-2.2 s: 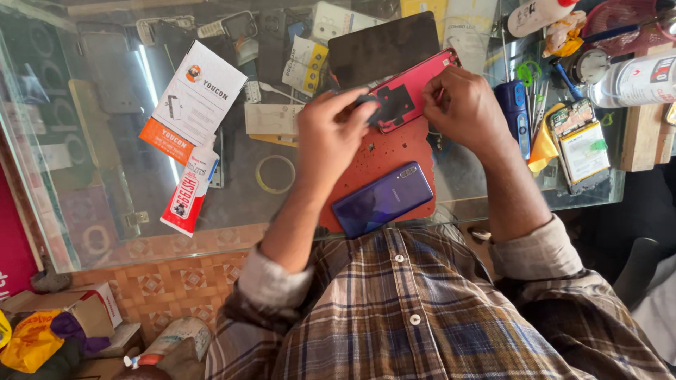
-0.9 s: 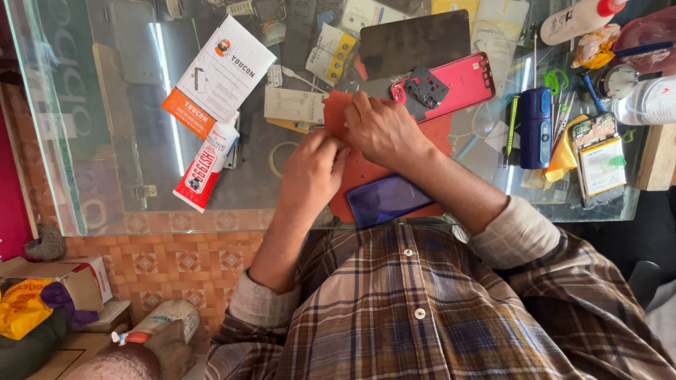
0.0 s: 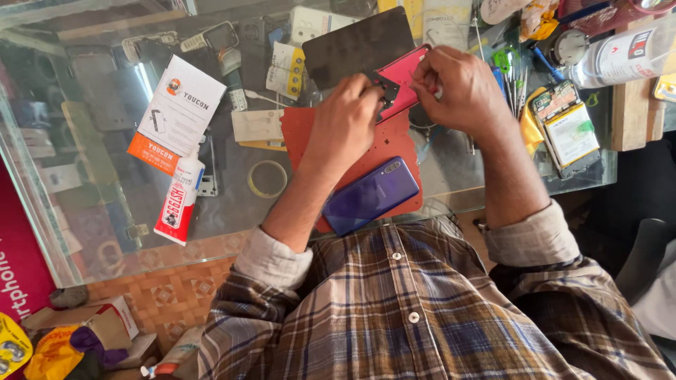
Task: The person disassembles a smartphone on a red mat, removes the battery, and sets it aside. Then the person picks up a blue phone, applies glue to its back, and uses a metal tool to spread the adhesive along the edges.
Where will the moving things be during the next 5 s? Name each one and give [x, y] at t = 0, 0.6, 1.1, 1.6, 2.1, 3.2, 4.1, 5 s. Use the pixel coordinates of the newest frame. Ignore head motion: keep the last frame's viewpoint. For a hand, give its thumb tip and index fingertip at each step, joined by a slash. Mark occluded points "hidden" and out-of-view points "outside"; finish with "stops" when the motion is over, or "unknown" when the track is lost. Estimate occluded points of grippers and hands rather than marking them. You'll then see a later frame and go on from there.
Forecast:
blue smartphone: [371, 196] [371, 196] [377, 187] [377, 192] [327, 190] [336, 165] [319, 164] [340, 156]
white glue bottle with red cap: [503, 7] hidden hidden hidden [515, 25] [422, 176] [408, 185] [399, 181]
thin black sheet: [358, 46] [342, 37] [334, 46] stops
red phone back cover: [401, 82] [426, 51] [432, 48] stops
black plastic phone frame piece: [384, 90] [419, 32] stops
left hand: [372, 108]/[377, 94] [318, 89]/[311, 58] [408, 203]/[382, 153] [407, 194]/[383, 157] [330, 166]/[315, 155] [347, 159]/[333, 141] [327, 146]/[308, 138] [279, 169]/[349, 116]
right hand: [416, 92]/[417, 73] [417, 85]/[438, 36] [511, 21]/[544, 15] unknown

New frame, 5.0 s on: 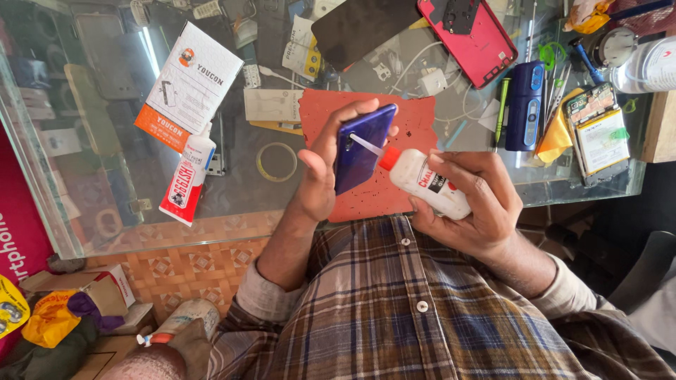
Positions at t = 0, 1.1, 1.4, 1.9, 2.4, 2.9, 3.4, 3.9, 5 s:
blue smartphone: [361, 148] [352, 139] [340, 134] [338, 140] [353, 148] [345, 144] [337, 135] [366, 143] [348, 133]
white glue bottle with red cap: [427, 182] [390, 211] [397, 207] [437, 184] [452, 166] [430, 192] [414, 207] [419, 181] [409, 207]
left hand: [298, 158]/[373, 105] [282, 131]/[352, 91] [264, 117]/[334, 84] [277, 119]/[336, 93] [304, 143]/[358, 110] [289, 134]/[345, 104] [267, 123]/[323, 88] [304, 159]/[372, 102] [273, 124]/[338, 82]
right hand: [414, 191]/[439, 157] [389, 224]/[387, 193] [396, 219]/[396, 189] [428, 191]/[443, 163] [437, 172]/[465, 141] [422, 200]/[434, 171] [409, 218]/[414, 187] [404, 192]/[430, 158] [408, 219]/[412, 189]

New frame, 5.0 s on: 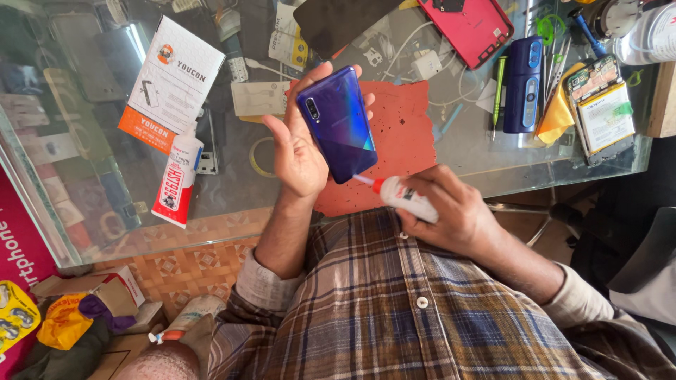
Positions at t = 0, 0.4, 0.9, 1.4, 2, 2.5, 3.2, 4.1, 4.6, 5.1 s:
blue smartphone: [338, 125] [333, 125] [333, 129] [333, 129] [335, 129] [336, 128] [329, 147] [355, 184] [377, 209] [382, 212]
white glue bottle with red cap: [406, 197] [456, 150] [447, 70] [476, 76] stops
metal tweezers: [558, 71] hidden hidden hidden [562, 76] [598, 49] [431, 148] [534, 165] [547, 210] [562, 212]
left hand: [258, 120]/[325, 72] [269, 107]/[315, 68] [292, 101]/[313, 69] [298, 103]/[314, 70] [299, 103]/[315, 70] [303, 104]/[316, 69] [308, 112]/[308, 93] [340, 126]/[347, 119] [369, 147]/[379, 144] [378, 156]/[386, 153]
right hand: [406, 210]/[408, 179] [436, 167]/[466, 136] [421, 82]/[462, 52] [456, 104]/[512, 58] [601, 40]/[602, 41] [619, 43]/[671, 26] [452, 166]/[449, 151] [452, 163]/[477, 146] [447, 184]/[464, 178] [459, 196]/[469, 180]

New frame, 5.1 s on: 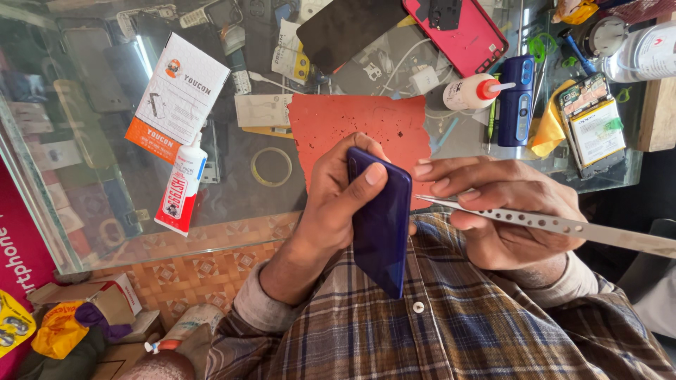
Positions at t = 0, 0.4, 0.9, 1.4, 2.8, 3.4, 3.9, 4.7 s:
blue smartphone: [380, 222] [389, 227] [388, 225] [391, 226] [361, 158] [362, 160] [364, 167] [350, 144]
metal tweezers: [549, 224] [560, 238] [561, 275] [565, 219] [484, 117] [453, 112] [448, 111] [455, 104]
left hand: [377, 168]/[384, 164] [391, 190]/[387, 178] [387, 190]/[382, 181] [393, 190]/[386, 183] [376, 158]/[359, 141] [354, 163]/[365, 143] [370, 163]/[358, 138] [359, 129]/[339, 103]
right hand: [454, 207]/[463, 191] [469, 219]/[486, 206] [441, 235]/[472, 209] [469, 214]/[481, 191] [422, 151]/[422, 141] [394, 141]/[393, 132] [390, 138]/[388, 129] [403, 122]/[401, 108]

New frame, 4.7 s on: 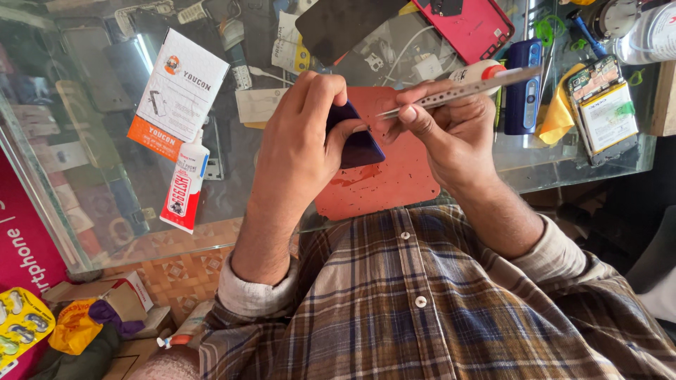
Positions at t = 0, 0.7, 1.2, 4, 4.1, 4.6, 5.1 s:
blue smartphone: [353, 137] [359, 146] [359, 147] [339, 149] [339, 150] [342, 160] [378, 208]
metal tweezers: [459, 93] [437, 103] [433, 91] [392, 134] [392, 134] [392, 134] hidden
thin black sheet: [348, 22] [348, 22] [348, 22] [356, 6] [343, 10] [405, 46] [439, 85]
left hand: [361, 122]/[340, 95] [365, 134]/[346, 112] [368, 137]/[348, 113] [341, 124]/[311, 123] [346, 129]/[310, 123] [355, 138]/[309, 129] [390, 202]/[358, 167]
right hand: [407, 112]/[404, 98] [389, 115]/[398, 108] [386, 103]/[390, 106] outside [347, 29]/[352, 6] [382, 64]/[399, 23] [393, 167]/[396, 151]

